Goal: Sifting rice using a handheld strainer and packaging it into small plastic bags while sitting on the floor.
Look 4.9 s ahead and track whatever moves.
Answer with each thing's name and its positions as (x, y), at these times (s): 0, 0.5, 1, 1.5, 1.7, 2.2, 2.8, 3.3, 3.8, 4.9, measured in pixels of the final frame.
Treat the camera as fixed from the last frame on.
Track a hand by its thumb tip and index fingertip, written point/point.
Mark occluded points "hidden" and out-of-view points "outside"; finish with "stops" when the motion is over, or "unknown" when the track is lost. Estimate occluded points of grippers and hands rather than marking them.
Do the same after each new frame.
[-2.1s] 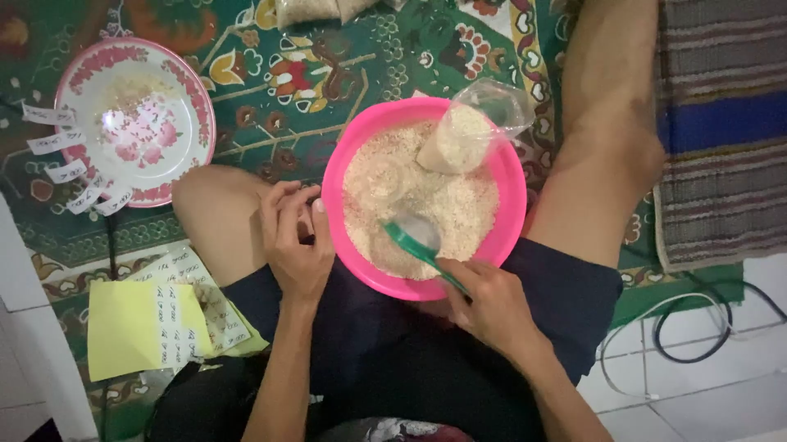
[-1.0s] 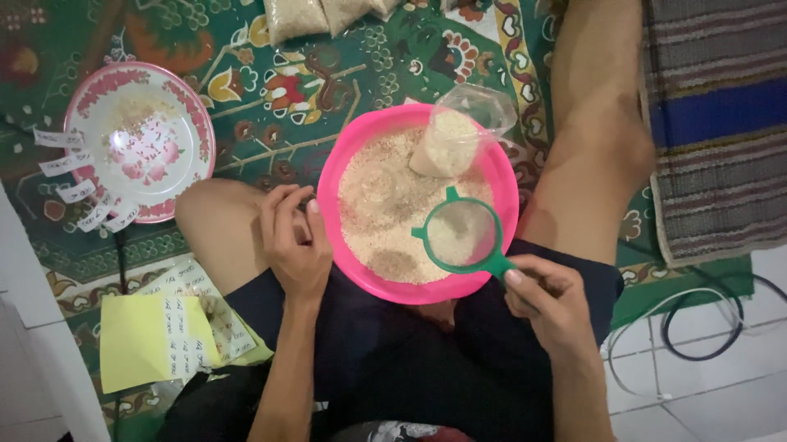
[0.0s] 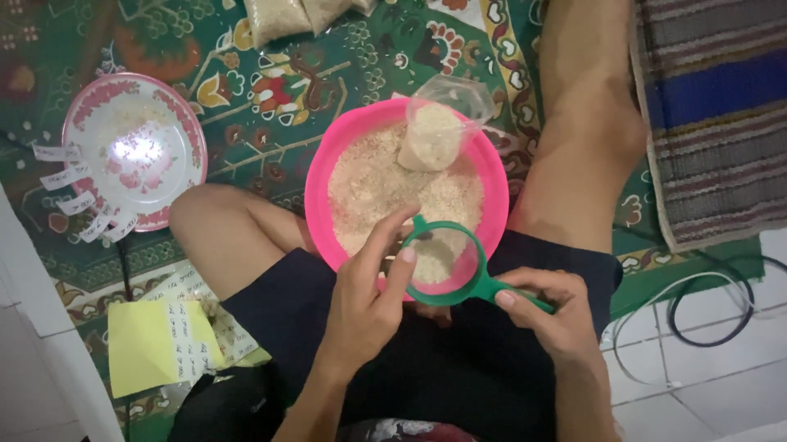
green handheld strainer: (443, 263) (447, 277) (432, 285) (437, 291) (447, 308) (449, 314) (433, 306) (431, 303) (432, 300) (380, 176)
left hand: (408, 249)/(419, 210) (421, 262)/(439, 227) (418, 272)/(436, 233) (414, 272)/(435, 237) (424, 291)/(441, 241) (425, 299)/(450, 252) (414, 285)/(436, 244) (419, 286)/(432, 236) (419, 288)/(421, 227) (370, 195)/(320, 148)
right hand: (498, 294)/(490, 293) (502, 301)/(493, 300) (488, 320)/(481, 312) (499, 321)/(490, 316) (518, 326)/(501, 333) (520, 335)/(503, 331) (498, 335)/(488, 327) (495, 331)/(483, 323) (492, 330)/(484, 325) (416, 226)/(411, 207)

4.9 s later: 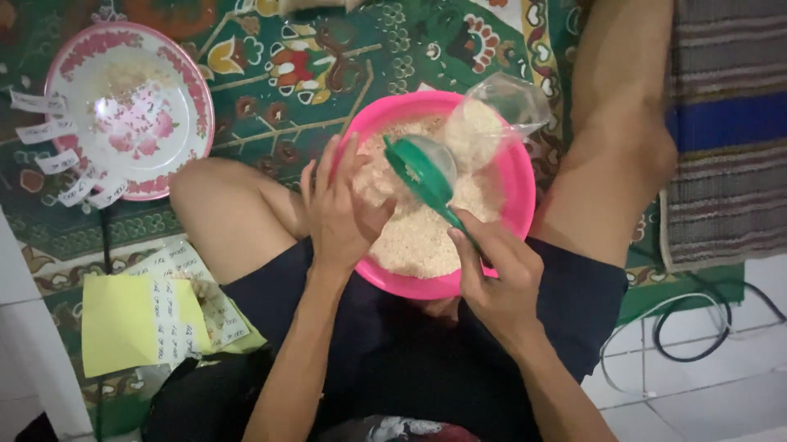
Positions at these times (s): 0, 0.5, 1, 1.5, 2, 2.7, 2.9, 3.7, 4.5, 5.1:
green handheld strainer: (422, 172) (404, 177) (487, 210) (495, 215) (490, 219) (480, 223) (481, 225) (458, 264) (480, 298) (463, 270)
left hand: (400, 190)/(355, 135) (387, 185)/(362, 151) (395, 201)/(366, 143) (390, 190)/(368, 149) (391, 196)/(371, 148) (396, 192)/(370, 151) (398, 197)/(366, 149) (439, 259)/(458, 217) (436, 300)/(447, 245) (505, 324)/(493, 273)
right hand: (453, 228)/(452, 209) (447, 229)/(440, 212) (513, 262)/(507, 241) (513, 272)/(514, 250) (529, 268)/(521, 255) (522, 272)/(511, 253) (534, 270)/(516, 251) (513, 311)/(501, 290) (550, 331)/(526, 317) (526, 316)/(511, 301)

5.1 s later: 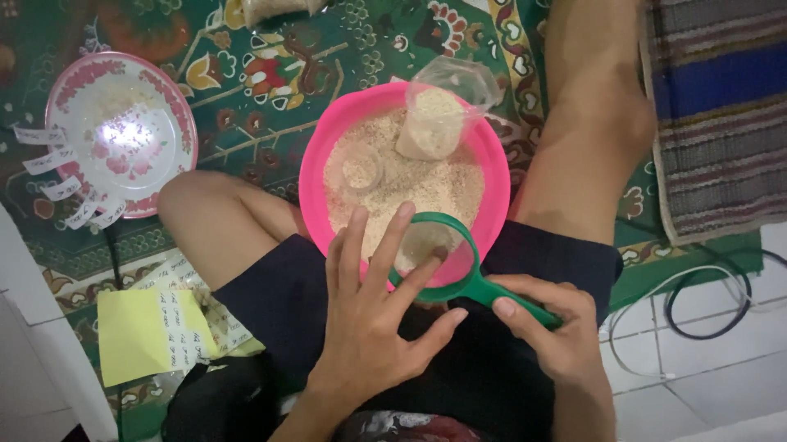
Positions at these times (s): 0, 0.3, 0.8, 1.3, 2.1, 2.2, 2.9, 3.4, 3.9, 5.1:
green handheld strainer: (433, 257) (447, 255) (444, 254) (442, 255) (423, 253) (415, 253) (403, 174) (348, 165) (438, 190) (460, 214)
left hand: (464, 307)/(450, 257) (450, 299)/(444, 272) (431, 291)/(413, 259) (447, 289)/(453, 262) (433, 294)/(429, 286) (425, 290)/(415, 296) (125, 145)/(126, 140) (219, 145)/(208, 137) (241, 147)/(237, 149) (287, 149)/(310, 149)
right hand: (497, 299)/(484, 284) (516, 299)/(499, 282) (515, 299)/(493, 282) (510, 299)/(493, 283) (486, 299)/(475, 282) (474, 300)/(466, 279) (441, 234)/(438, 211) (405, 204)/(386, 198) (468, 233)/(461, 216) (520, 250)/(496, 233)

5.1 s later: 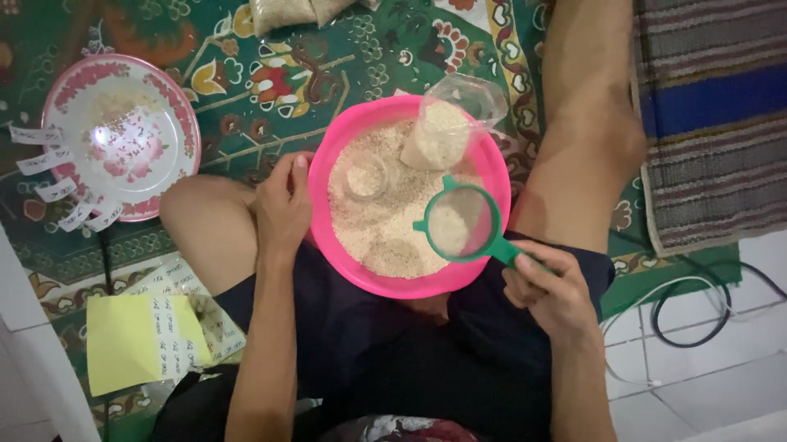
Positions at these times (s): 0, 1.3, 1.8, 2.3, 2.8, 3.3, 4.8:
green handheld strainer: (462, 223) (462, 239) (443, 247) (447, 240) (451, 235) (452, 231) (427, 209)
small clear plastic cup: (363, 177) (363, 177) (363, 177) (363, 177) (363, 177) (363, 177) (395, 308)
left hand: (295, 157)/(317, 157) (333, 220)/(350, 195) (390, 247)/(413, 201) (360, 241)/(392, 202) (287, 171)/(296, 152) (307, 164)/(313, 145) (442, 337)/(394, 264)
right hand: (520, 259)/(497, 242) (522, 280)/(503, 261) (504, 291)/(488, 272) (504, 285)/(491, 267) (506, 278)/(491, 258) (506, 272)/(488, 252) (457, 249)/(459, 242)

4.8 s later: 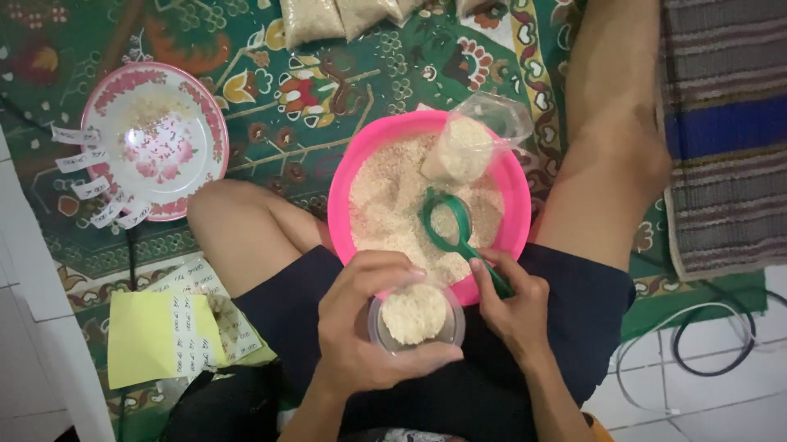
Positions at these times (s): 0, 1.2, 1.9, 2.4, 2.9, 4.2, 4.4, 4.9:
small clear plastic cup: (416, 322) (488, 356) (491, 355) (482, 359) (472, 362) (500, 312) (474, 311) (433, 271)
left hand: (462, 353)/(418, 279) (503, 371)/(492, 373) (510, 380)/(491, 364) (501, 379)/(490, 379) (488, 414)/(476, 385) (237, 170)/(224, 165) (445, 359)/(415, 266) (458, 301)/(422, 248)
right hand: (474, 265)/(476, 257) (482, 382)/(494, 316) (497, 378)/(493, 315) (487, 370)/(488, 314) (468, 375)/(475, 315) (477, 334)/(478, 278) (457, 330)/(463, 276) (462, 306)/(480, 247)

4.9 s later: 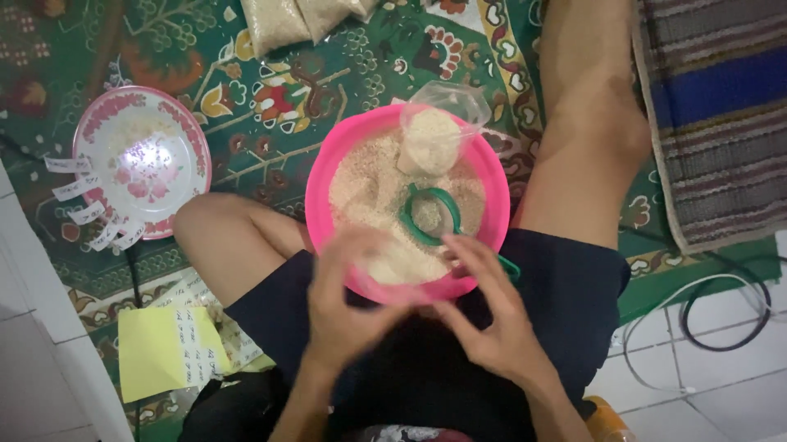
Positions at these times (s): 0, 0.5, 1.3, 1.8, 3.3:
green handheld strainer: (432, 216) (431, 224) (370, 197) (412, 213) (416, 235)
small clear plastic cup: (391, 270) (357, 183) (327, 200) (342, 183) (345, 201)
left hand: (424, 297)/(382, 248) (379, 192)/(344, 148) (377, 210)/(323, 139) (376, 198)/(319, 140) (316, 352)/(313, 324)
right hand: (432, 302)/(444, 240) (455, 254)/(465, 221) (420, 206)/(412, 220) (446, 252)/(449, 235) outside

